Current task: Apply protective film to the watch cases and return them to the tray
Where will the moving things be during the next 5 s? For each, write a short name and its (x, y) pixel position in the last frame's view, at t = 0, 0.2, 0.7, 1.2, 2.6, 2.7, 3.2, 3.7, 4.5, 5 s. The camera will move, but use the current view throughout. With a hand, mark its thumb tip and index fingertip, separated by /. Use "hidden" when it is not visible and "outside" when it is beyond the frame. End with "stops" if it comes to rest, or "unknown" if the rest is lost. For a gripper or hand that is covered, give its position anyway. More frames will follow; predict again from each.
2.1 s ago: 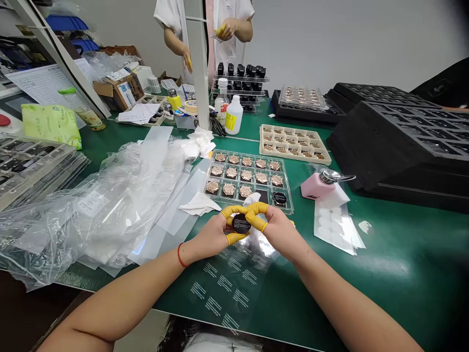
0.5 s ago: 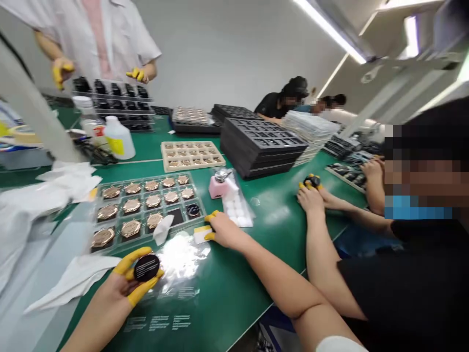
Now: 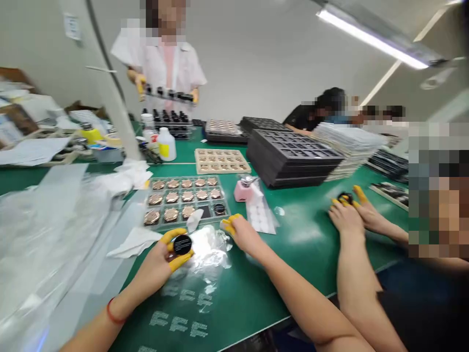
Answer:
round black-faced watch case: (182, 244) (182, 244) (182, 246) (181, 243) (183, 245) (183, 245) (183, 252) (184, 249) (177, 239) (185, 227)
white and yellow scraper card: (226, 224) (197, 232) (181, 231) (182, 250) (180, 248) (180, 249) (176, 245) (186, 241) (211, 229) (220, 228)
left hand: (195, 248)/(187, 231) (191, 253)/(187, 232) (190, 257)/(191, 238) (188, 255)/(189, 235) (191, 256)/(192, 236) (190, 256)/(193, 237) (190, 260)/(194, 243) (190, 260)/(193, 239) (186, 249)/(184, 230) (184, 247)/(187, 227)
right hand: (228, 228)/(226, 226) (206, 233)/(201, 230) (195, 232)/(186, 232) (197, 248)/(189, 255) (194, 247)/(188, 244) (192, 252)/(186, 248) (193, 246)/(186, 245) (201, 242)/(188, 242) (219, 228)/(214, 222) (190, 217)/(187, 210)

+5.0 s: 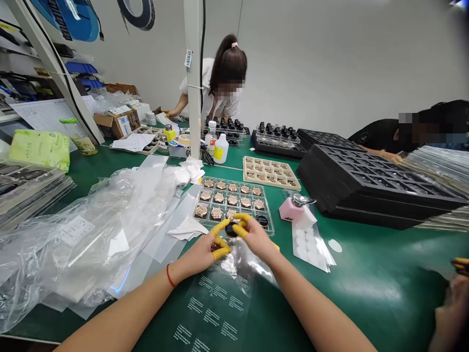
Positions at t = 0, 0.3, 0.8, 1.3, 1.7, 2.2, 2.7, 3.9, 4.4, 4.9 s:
round black-faced watch case: (232, 230) (245, 218) stops
round black-faced watch case: (231, 214) (231, 214) (234, 219) (226, 244) (227, 243) (225, 238) (225, 238) (217, 230) (219, 229) (228, 239)
small white wiping cloth: (239, 224) (239, 224) (239, 224) (239, 224) (239, 224) (239, 237) (229, 247) (239, 226) stops
clear sheet of printed protective films: (218, 301) (218, 301) (218, 301) (218, 301) (218, 301) (218, 301) (218, 301) (238, 289) (240, 290) (239, 307)
left hand: (232, 250)/(234, 231) (229, 247)/(233, 233) (228, 235)/(229, 226) (233, 258)/(234, 225) (233, 259)/(235, 233) (231, 251)/(230, 231) (229, 250)/(230, 230) (228, 239)/(224, 228) (228, 239)/(223, 223) (234, 250)/(233, 229)
right hand: (238, 222)/(235, 214) (244, 209)/(243, 210) (233, 222)/(230, 221) (232, 241)/(230, 233) (256, 237)/(253, 235) (241, 230)/(238, 230) (228, 244)/(220, 244) (235, 246)/(230, 237) (238, 241)/(238, 244) (235, 232)/(233, 234)

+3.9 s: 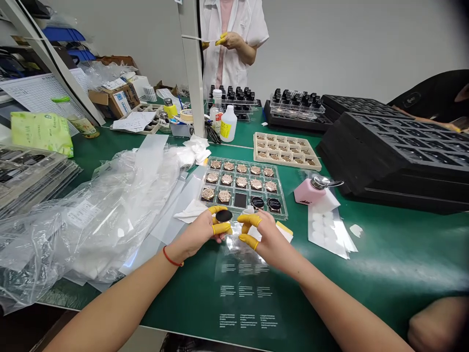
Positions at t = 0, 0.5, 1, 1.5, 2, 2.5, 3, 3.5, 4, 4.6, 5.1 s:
round black-faced watch case: (224, 216) (225, 215) (234, 227) (235, 228) (234, 228) (233, 227) (237, 230) (238, 232) (232, 226) (234, 233) (233, 229)
white and yellow scraper card: (285, 232) (285, 232) hidden hidden hidden (279, 233) (249, 227) (245, 217) (234, 241) (240, 239) (262, 231)
clear sheet of printed protective films: (246, 279) (247, 280) (244, 296) stops
left hand: (235, 227)/(231, 213) (235, 227)/(230, 209) (242, 238)/(241, 216) (243, 239)/(241, 217) (243, 240)/(241, 217) (242, 238)/(240, 217) (245, 244)/(243, 222) (247, 245)/(246, 221) (237, 241)/(239, 220) (242, 247)/(244, 227) (239, 243)/(241, 222)
right hand: (243, 234)/(237, 225) (246, 230)/(246, 232) (243, 220)/(240, 221) (243, 222)/(240, 221) (242, 220)/(240, 221) (277, 227)/(276, 223) (257, 230)/(250, 226) (253, 223)/(242, 219) (244, 242)/(235, 246) (253, 240)/(241, 240) (272, 232)/(265, 223)

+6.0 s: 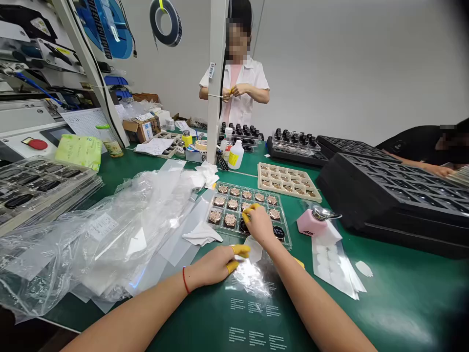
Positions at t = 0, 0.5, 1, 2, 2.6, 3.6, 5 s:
round black-faced watch case: (230, 220) (234, 233) (237, 256) (244, 265) (242, 254) (233, 242) (231, 238)
small white wiping cloth: (253, 246) (254, 252) (254, 258) (252, 231) stops
clear sheet of printed protective films: (255, 308) (255, 308) (255, 308) (261, 320) (260, 318) (249, 295) (254, 269)
left hand: (239, 264)/(245, 264) (241, 244)/(243, 241) (248, 270)/(249, 240) (252, 285)/(255, 260) (247, 268)/(249, 247) (240, 255)/(239, 232) (238, 248)/(234, 227)
right hand: (242, 215)/(241, 217) (238, 231)/(236, 229) (245, 256)/(242, 258) (272, 250)/(269, 249) (258, 250)/(254, 251) (263, 240)/(259, 232) (272, 237)/(270, 237)

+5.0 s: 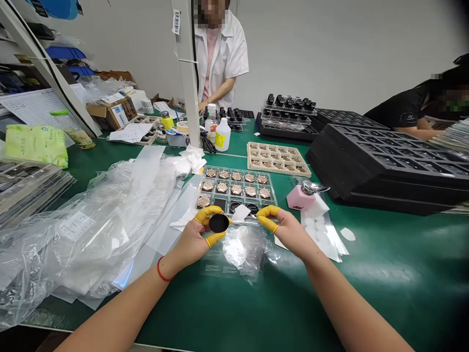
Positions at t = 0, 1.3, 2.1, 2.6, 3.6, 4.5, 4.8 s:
round black-faced watch case: (218, 223) (231, 238) (231, 238) (231, 238) (231, 238) (231, 236) (230, 233)
white and yellow scraper card: (279, 242) (279, 242) (279, 242) (279, 242) (282, 241) (245, 226) (230, 239)
clear sheet of printed protective films: (242, 250) (228, 282) stops
left hand: (224, 232)/(220, 212) (237, 249)/(237, 226) (238, 249)/(238, 226) (238, 250)/(237, 225) (237, 250)/(239, 230) (239, 249)/(238, 227) (235, 246)/(238, 226)
right hand: (260, 218)/(258, 217) (238, 231)/(238, 235) (239, 231)/(237, 233) (240, 231)/(237, 233) (283, 242)/(287, 240) (250, 227)/(246, 226) (238, 246)/(231, 239)

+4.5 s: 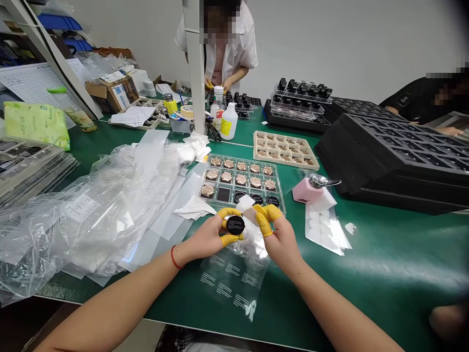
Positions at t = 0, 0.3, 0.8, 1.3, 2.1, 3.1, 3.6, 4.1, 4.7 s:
round black-faced watch case: (235, 225) (235, 222) (234, 229) (236, 233) (230, 219) (223, 194) hidden hidden (223, 194)
round black-faced watch case: (207, 191) (207, 191) (207, 191) (207, 191) (207, 191) (207, 191) (207, 191) (207, 191) (237, 230)
white and yellow scraper card: (251, 216) (235, 228) (234, 224) (243, 220) (273, 229) (269, 227) (267, 226) (267, 226) hidden
left hand: (244, 238)/(243, 217) (240, 235)/(243, 216) (240, 238)/(244, 220) (245, 248)/(247, 227) (236, 232)/(236, 212) (237, 246)/(245, 235) (238, 246)/(245, 240) (238, 240)/(243, 239) (244, 242)/(241, 210)
right hand: (256, 218)/(251, 216) (242, 235)/(236, 228) (245, 231)/(238, 226) (252, 225)/(245, 223) (277, 221)/(271, 217) (224, 187)/(222, 186) (209, 192)/(214, 187) (213, 192)/(212, 188) (243, 227)/(240, 220)

